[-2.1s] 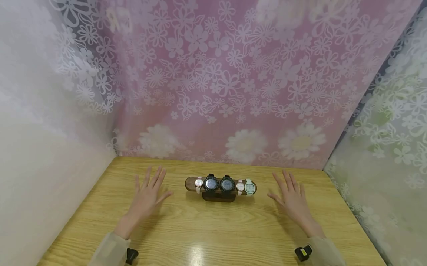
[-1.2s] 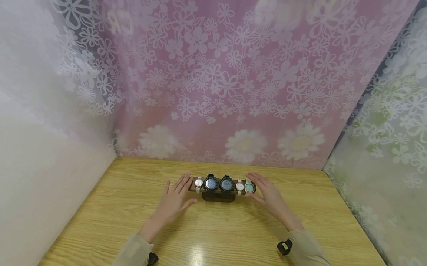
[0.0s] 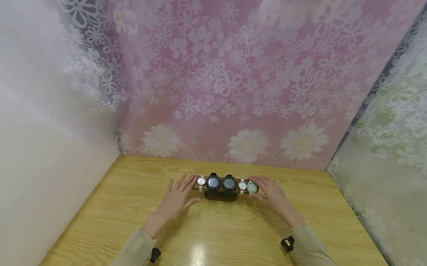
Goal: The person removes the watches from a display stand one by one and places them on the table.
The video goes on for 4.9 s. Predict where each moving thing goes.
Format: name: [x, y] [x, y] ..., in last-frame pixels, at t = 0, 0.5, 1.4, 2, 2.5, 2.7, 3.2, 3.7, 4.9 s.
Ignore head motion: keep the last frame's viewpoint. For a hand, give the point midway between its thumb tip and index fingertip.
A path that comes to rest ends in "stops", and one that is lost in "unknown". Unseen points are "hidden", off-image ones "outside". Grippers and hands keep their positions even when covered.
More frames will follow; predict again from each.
mint green digital watch: [252, 187] [264, 187] [282, 188] [285, 193] [279, 195] [279, 195] [279, 195] [283, 196] [283, 196]
right hand: [253, 186] [264, 186] [283, 185] [287, 191] [281, 194] [281, 195] [280, 192] [276, 182] [242, 186]

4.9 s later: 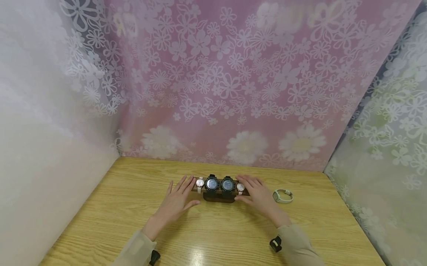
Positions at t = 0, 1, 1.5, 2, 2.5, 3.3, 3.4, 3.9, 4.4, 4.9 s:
small pale pink analog watch: [241, 188] [251, 188] [260, 187] [269, 187] [287, 189] [307, 191] [307, 192] [304, 196] [303, 196] [308, 197]
right hand: [240, 187] [251, 188] [260, 186] [268, 186] [285, 187] [306, 189] [307, 190] [306, 196] [306, 196] [307, 191]

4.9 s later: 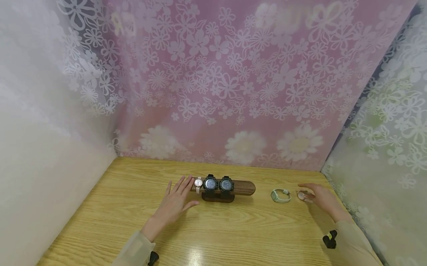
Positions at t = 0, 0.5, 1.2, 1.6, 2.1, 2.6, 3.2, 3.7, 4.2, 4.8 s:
black digital sports watch: [226, 185] [226, 185] [226, 185] [226, 185] [227, 185] [229, 185] [243, 187] [252, 188] [262, 188] [275, 188]
right hand: [305, 190] [294, 188] [258, 181] [238, 182] [227, 185] [230, 185] [244, 186] [253, 187] [263, 187] [276, 188]

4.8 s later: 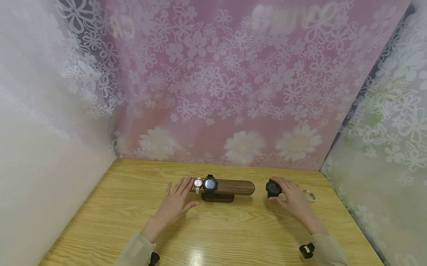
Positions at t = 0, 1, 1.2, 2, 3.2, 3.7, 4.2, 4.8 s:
black digital sports watch: [274, 188] [318, 189] [323, 191] [324, 197] [323, 196] [325, 196] stops
right hand: [275, 188] [319, 189] [325, 191] [328, 194] [326, 190] [311, 183] [288, 181] [255, 186]

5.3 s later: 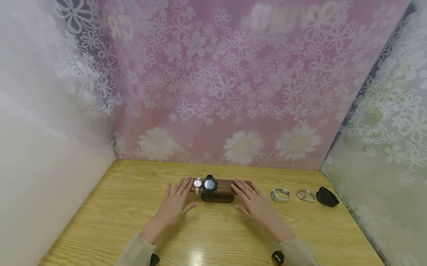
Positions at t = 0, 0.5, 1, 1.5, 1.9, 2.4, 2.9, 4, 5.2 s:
small pale pink analog watch: [197, 184] [197, 184] [197, 184] [198, 184] [198, 184] [190, 183] [174, 181] [153, 191] [154, 194]

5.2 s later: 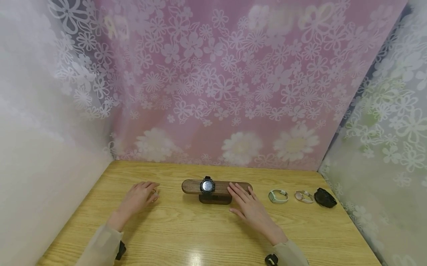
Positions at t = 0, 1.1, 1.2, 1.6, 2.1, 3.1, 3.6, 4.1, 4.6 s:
black digital sports watch: [207, 186] [207, 186] [207, 186] [208, 186] [203, 185] [190, 186] [181, 185] [167, 178] [152, 176]
left hand: [164, 189] [210, 181] [213, 182] [215, 186] [210, 186] [197, 185] [188, 185] [173, 178] [161, 176]

